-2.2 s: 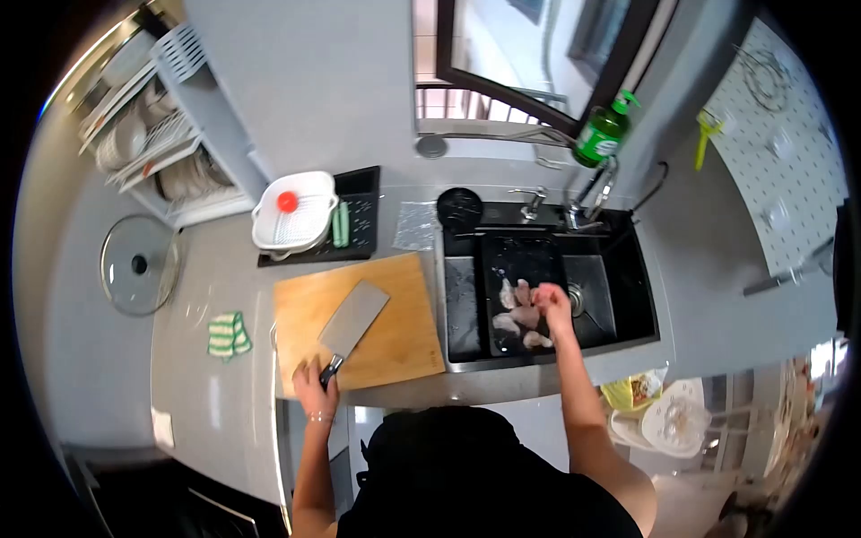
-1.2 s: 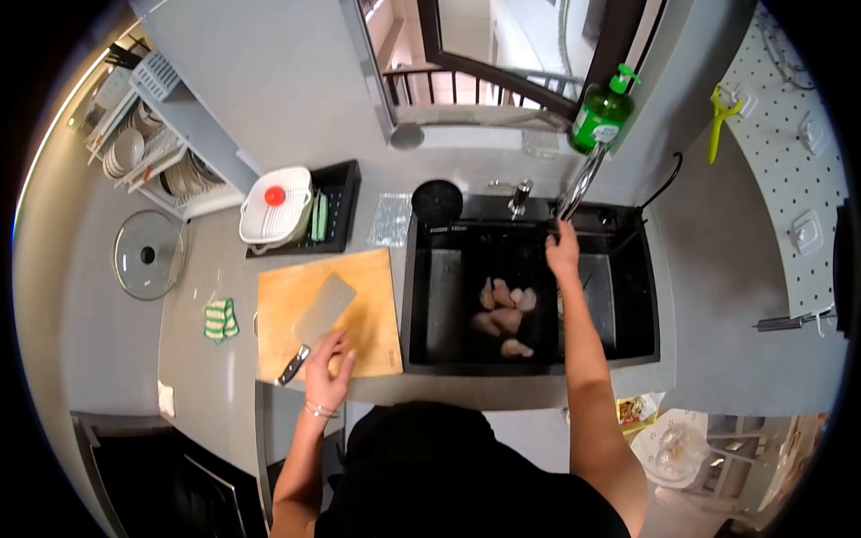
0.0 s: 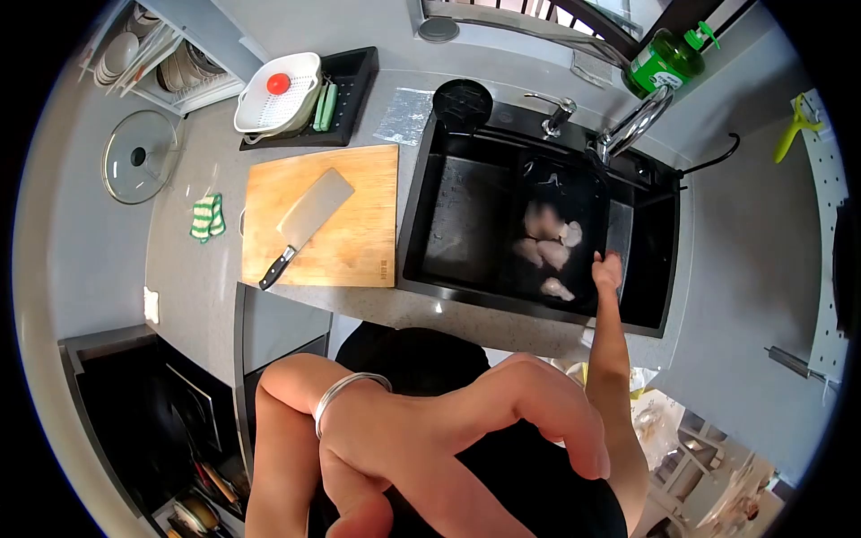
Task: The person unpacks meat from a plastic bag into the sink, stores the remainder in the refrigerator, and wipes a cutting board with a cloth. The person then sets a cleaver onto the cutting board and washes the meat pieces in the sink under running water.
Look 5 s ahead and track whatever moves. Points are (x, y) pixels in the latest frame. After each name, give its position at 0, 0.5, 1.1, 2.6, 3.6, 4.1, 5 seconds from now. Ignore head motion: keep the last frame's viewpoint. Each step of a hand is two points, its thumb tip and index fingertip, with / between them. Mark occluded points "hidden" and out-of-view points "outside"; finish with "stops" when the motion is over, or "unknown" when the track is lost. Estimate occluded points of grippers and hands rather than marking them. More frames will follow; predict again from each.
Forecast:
green and white striped cloth: (207, 217) (207, 217) (207, 217) (217, 262) (235, 289) (256, 250) (199, 223)
black rectangular basin: (557, 231) (584, 235) (589, 238) stops
left hand: (314, 518)/outside (235, 537)/outside (423, 325)/(439, 288) (217, 276)/(211, 264) (215, 292)/(216, 285) (247, 258)/(245, 249) (229, 226)/(226, 211)
right hand: (597, 254)/(605, 255) (620, 259)/(628, 259) (631, 251)/(634, 247) (315, 244)/(319, 245) (339, 268)/(339, 265) (377, 272)/(395, 262) (369, 304)/(376, 296)

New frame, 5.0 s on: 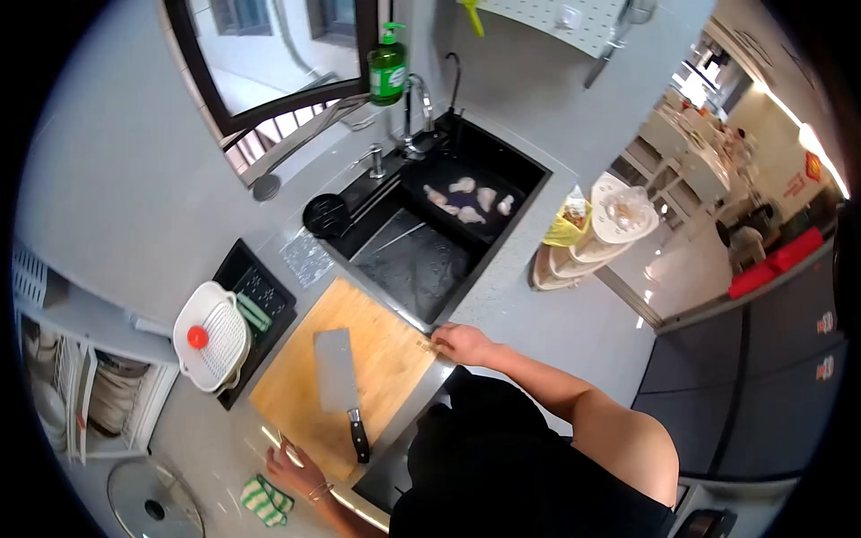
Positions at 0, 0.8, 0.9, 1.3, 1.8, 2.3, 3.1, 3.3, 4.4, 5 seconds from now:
raw chicken drumette: (463, 184) (463, 184) (463, 184) (463, 184) (463, 184) (463, 184) (463, 184) (463, 184) (482, 172) (484, 177)
raw chicken drumette: (486, 198) (486, 198) (486, 198) (487, 189) (487, 189) (476, 219) (471, 201) (463, 207) (457, 173) (457, 173)
raw chicken drumette: (470, 215) (470, 215) (470, 209) (464, 220) (472, 195) (471, 172) stops
left hand: (295, 453)/(280, 444) (407, 354)/(404, 347) (423, 327)/(420, 320) (466, 275)/(463, 268) (485, 230)/(481, 225) (480, 239)/(476, 235) (477, 245)/(478, 235) stops
right hand: (440, 348)/(436, 341) (481, 224)/(478, 221) (475, 215)/(472, 205) (472, 207)/(464, 203) (464, 210)/(449, 206) (480, 221)/(471, 211) (469, 210)/(461, 206) (462, 216)/(455, 211) (470, 185)/(471, 194) (471, 217)/(471, 217)

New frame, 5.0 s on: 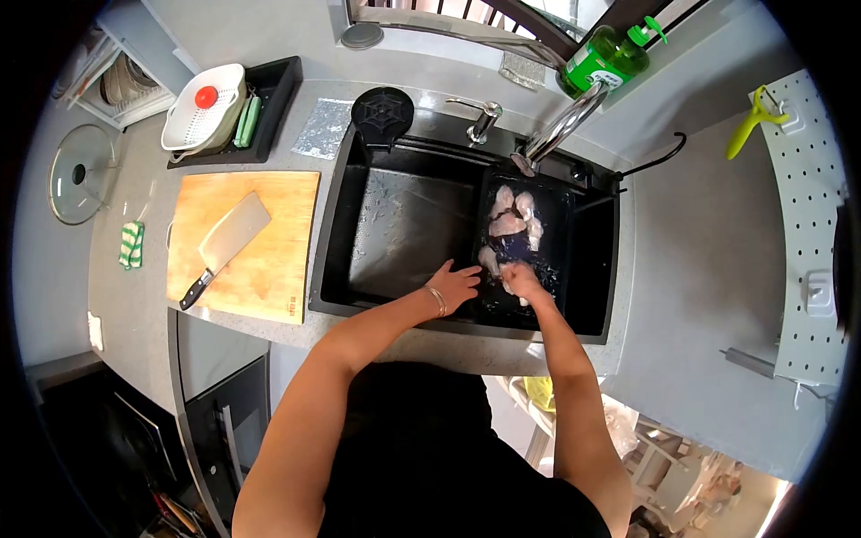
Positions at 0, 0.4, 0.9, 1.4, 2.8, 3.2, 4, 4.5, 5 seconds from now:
black rectangular basin: (522, 249) (520, 247) (500, 245) stops
raw chicken drumette: (513, 281) (452, 267) stops
raw chicken drumette: (534, 233) (530, 236) (499, 242) (503, 242) (484, 210) (485, 231) (491, 244) (494, 245) (488, 222)
left hand: (455, 299)/(471, 296) (454, 295)/(463, 293) (434, 293)/(444, 292) (430, 298)/(443, 291) (347, 269)/(338, 267) stops
right hand: (501, 273)/(503, 273) (536, 231)/(541, 223) (496, 244)/(501, 231) (515, 230)/(505, 230) (476, 216)/(483, 189) (500, 208)/(487, 213) (506, 221)/(495, 231) (503, 219)/(510, 206) (499, 210)/(492, 204)

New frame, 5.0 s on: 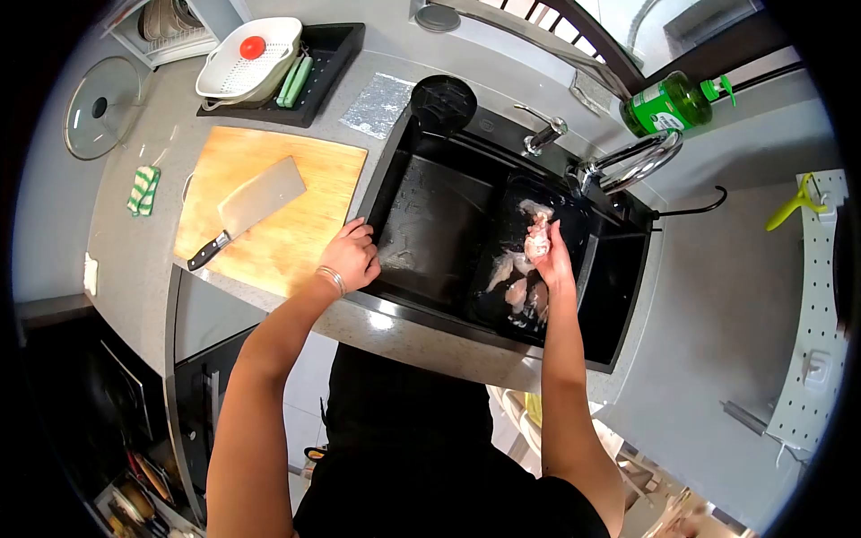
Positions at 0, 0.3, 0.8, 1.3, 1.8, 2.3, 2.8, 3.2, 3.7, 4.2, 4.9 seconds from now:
raw chicken drumette: (538, 239) (553, 251) (542, 251) (550, 256) (545, 253) (569, 279) hidden hidden hidden hidden (532, 270)
left hand: (376, 258)/(371, 254) (377, 259)/(372, 254) (377, 258)/(371, 254) (378, 258)/(372, 253) (378, 257)/(373, 253) (377, 257)/(372, 253) (362, 247)/(358, 241) (366, 252)/(363, 246) (379, 258)/(373, 254) stops
right hand: (543, 226)/(536, 219) (556, 230)/(546, 228) (547, 257)/(546, 228) (550, 254)/(544, 238) (550, 251)/(541, 237) (520, 256)/(524, 252) (509, 256)/(511, 248) (506, 254)/(522, 237) (534, 232)/(544, 225) (489, 290)/(495, 260) (542, 243)/(539, 248)

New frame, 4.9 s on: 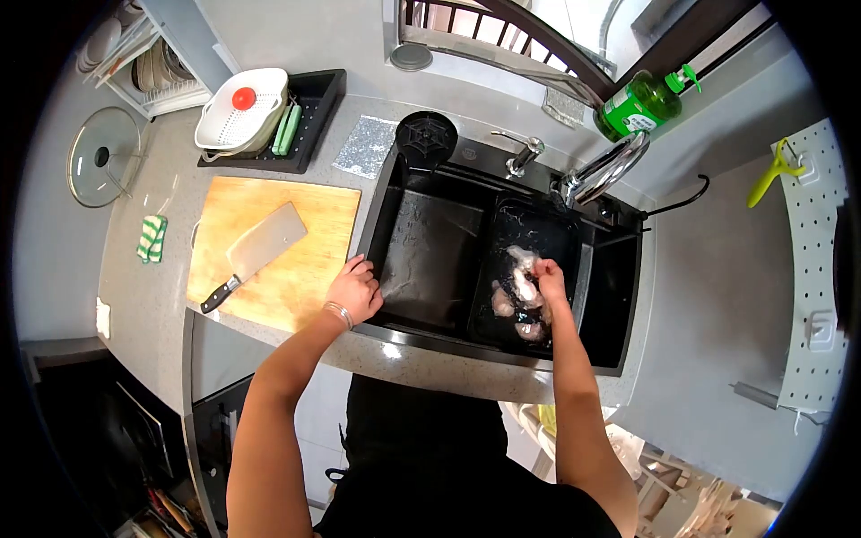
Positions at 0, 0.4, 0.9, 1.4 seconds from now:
raw chicken drumette: (525, 285) (510, 297) stops
right hand: (536, 260)/(534, 265) (537, 252)/(543, 237) (549, 195)/(552, 189) (534, 209)/(516, 205)

